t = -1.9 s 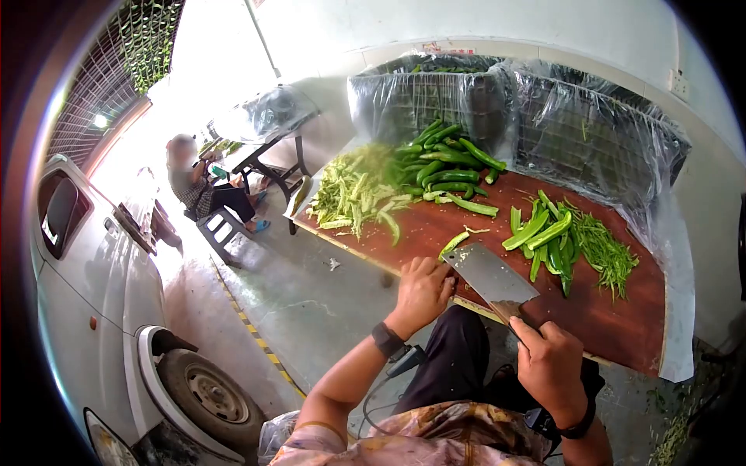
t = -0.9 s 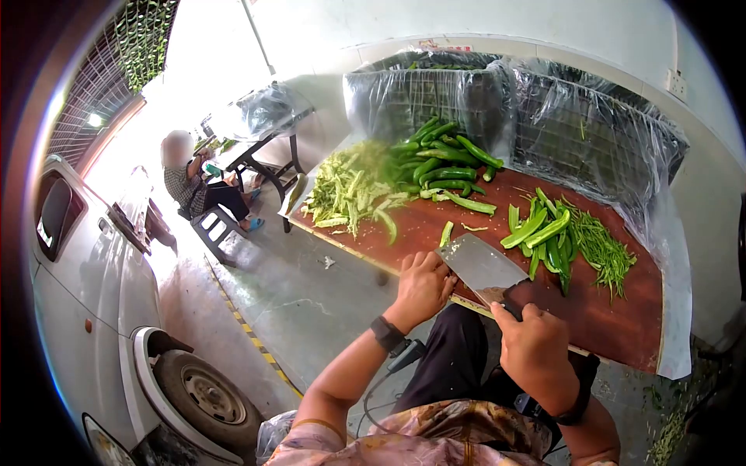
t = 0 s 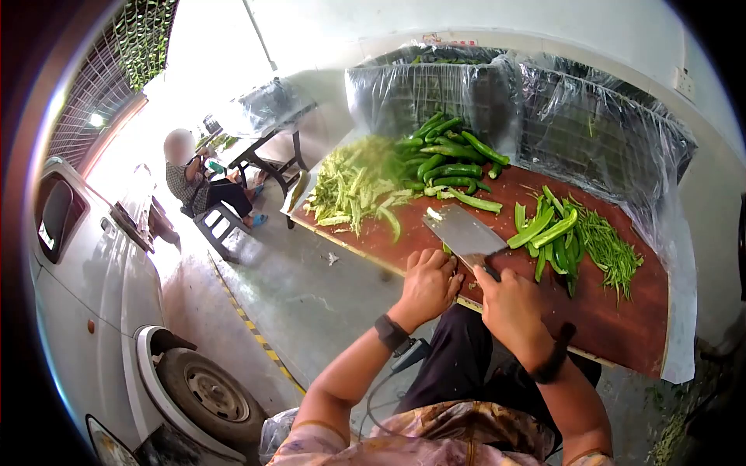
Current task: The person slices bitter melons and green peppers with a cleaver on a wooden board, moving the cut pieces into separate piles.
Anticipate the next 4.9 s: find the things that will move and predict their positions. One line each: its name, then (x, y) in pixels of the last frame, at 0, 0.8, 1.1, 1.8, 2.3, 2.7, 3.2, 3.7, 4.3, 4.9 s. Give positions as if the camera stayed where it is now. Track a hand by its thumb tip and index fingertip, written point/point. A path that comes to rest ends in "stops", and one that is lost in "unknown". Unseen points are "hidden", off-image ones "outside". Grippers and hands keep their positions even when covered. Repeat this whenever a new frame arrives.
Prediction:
steel cleaver with black handle: (467, 238) (480, 251) (472, 266) (454, 256) (417, 216) (483, 208) (567, 242) (592, 250) (562, 247) (548, 270)
green pepper half: (392, 223) (391, 225) (409, 235) (404, 235) (409, 241) (457, 242) (450, 233) hidden hidden hidden
left hand: (458, 275)/(455, 264) (400, 243)/(401, 241) (417, 264)/(421, 262) (421, 271)/(423, 264) (421, 274)/(422, 265) (418, 253)/(418, 247) (458, 245)/(442, 223) (444, 225)/(443, 212) (466, 194)/(473, 186) (403, 177)/(403, 163)
right hand: (490, 294)/(480, 268) (509, 302)/(497, 279) (508, 318)/(495, 296) (480, 311)/(468, 288) (439, 261)/(428, 238) (519, 262)/(510, 238) (589, 302)/(592, 279) (610, 317)/(615, 298) (593, 316)/(600, 292) (575, 336)/(575, 316)

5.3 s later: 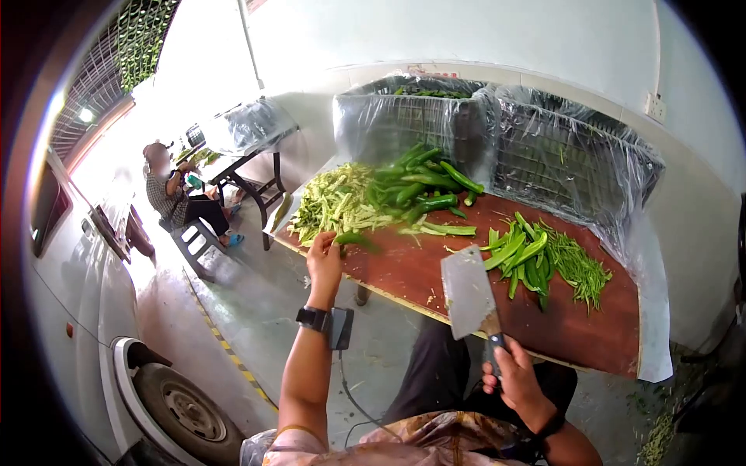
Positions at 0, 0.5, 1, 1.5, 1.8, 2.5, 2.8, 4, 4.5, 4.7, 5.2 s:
steel cleaver with black handle: (472, 297) (427, 252) (498, 289) (505, 298) (499, 297) (492, 300) (485, 296) (470, 286) (465, 285) (467, 291) (452, 283)
curved green pepper: (352, 239) (360, 251) (449, 263) (456, 264) (457, 262) (457, 264) (457, 267) (445, 270) (446, 267) (446, 273) (444, 276)
left hand: (334, 240)/(334, 229) (334, 255)/(334, 245) (430, 268)/(434, 253) (446, 273)/(458, 256) (440, 273)/(454, 255) (440, 275)/(457, 257) (436, 278)/(459, 259) (419, 270)/(428, 259) stops
right hand: (495, 345)/(491, 335) (455, 298)/(449, 286) (524, 338)/(510, 336) (524, 347)/(509, 344) (516, 345)/(506, 350) (503, 347)/(488, 353) (495, 347)/(481, 353) (480, 334)/(468, 340) (473, 332)/(463, 338) (476, 340)/(465, 345) (462, 330)/(453, 336)

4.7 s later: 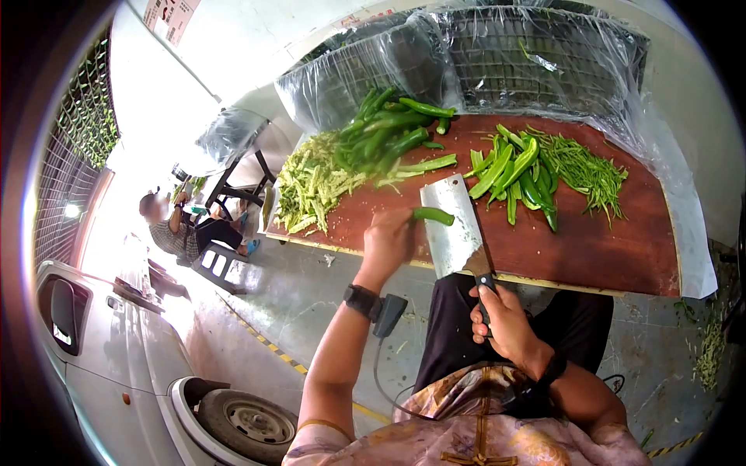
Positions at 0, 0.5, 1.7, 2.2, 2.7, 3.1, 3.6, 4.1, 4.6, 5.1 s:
steel cleaver with black handle: (455, 231) (436, 226) (432, 237) (425, 227) (456, 190) (469, 227) (483, 247) (479, 252) (477, 249) (485, 227)
curved green pepper: (432, 214) (432, 219) (423, 224) (422, 225) (413, 211) (427, 216) (434, 211) (433, 211) (433, 209) (432, 225)
left hand: (404, 222)/(409, 209) (402, 221)/(407, 210) (393, 225)/(399, 215) (393, 224)/(399, 217) (373, 209)/(372, 196) (419, 234)/(413, 230) (434, 243)/(432, 239) (443, 252)/(436, 248) (446, 251)/(439, 248) (440, 246)/(439, 230)
right hand: (479, 284)/(470, 291) (461, 275)/(454, 284) (463, 283)/(457, 293) (452, 273)/(447, 283) (499, 260)/(491, 257) (530, 293)/(526, 262) (537, 312)/(523, 288) (530, 314)/(510, 288) (519, 322)/(497, 290) (533, 292)/(511, 266)

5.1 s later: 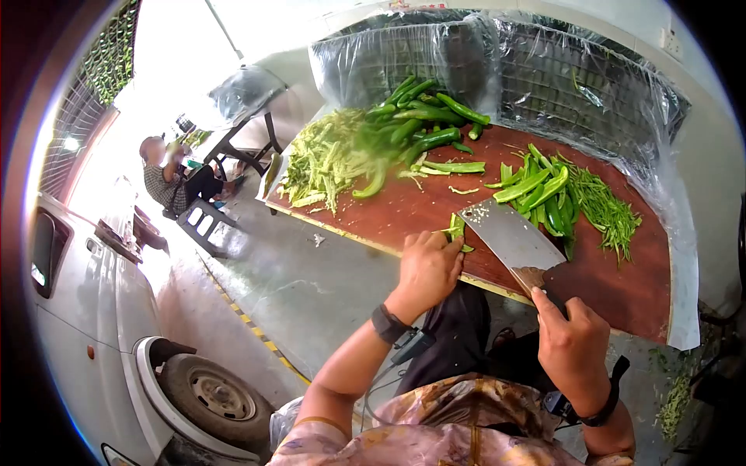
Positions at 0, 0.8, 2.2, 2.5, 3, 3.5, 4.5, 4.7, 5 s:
steel cleaver with black handle: (515, 245) (494, 262) (477, 227) (471, 234) (457, 181) (449, 175) (445, 176) (422, 204) (417, 207)
curved green pepper: (456, 230) hidden hidden (485, 212) stops
curved green pepper half: (373, 185) hidden (372, 173) (389, 185) (426, 219) (428, 221) (426, 214) (425, 222) (425, 223)
left hand: (458, 253)/(461, 236) (388, 189)/(384, 176) (368, 174)/(360, 163) (379, 202)/(376, 190) (425, 243)/(420, 229) stops
right hand: (548, 318)/(534, 289) (544, 337)/(526, 313) (525, 294)/(517, 264) (519, 292)/(514, 262) (488, 243)/(481, 232) (466, 225)/(460, 218) (474, 252)/(471, 230) (467, 259)/(465, 235) (469, 261)/(464, 235)

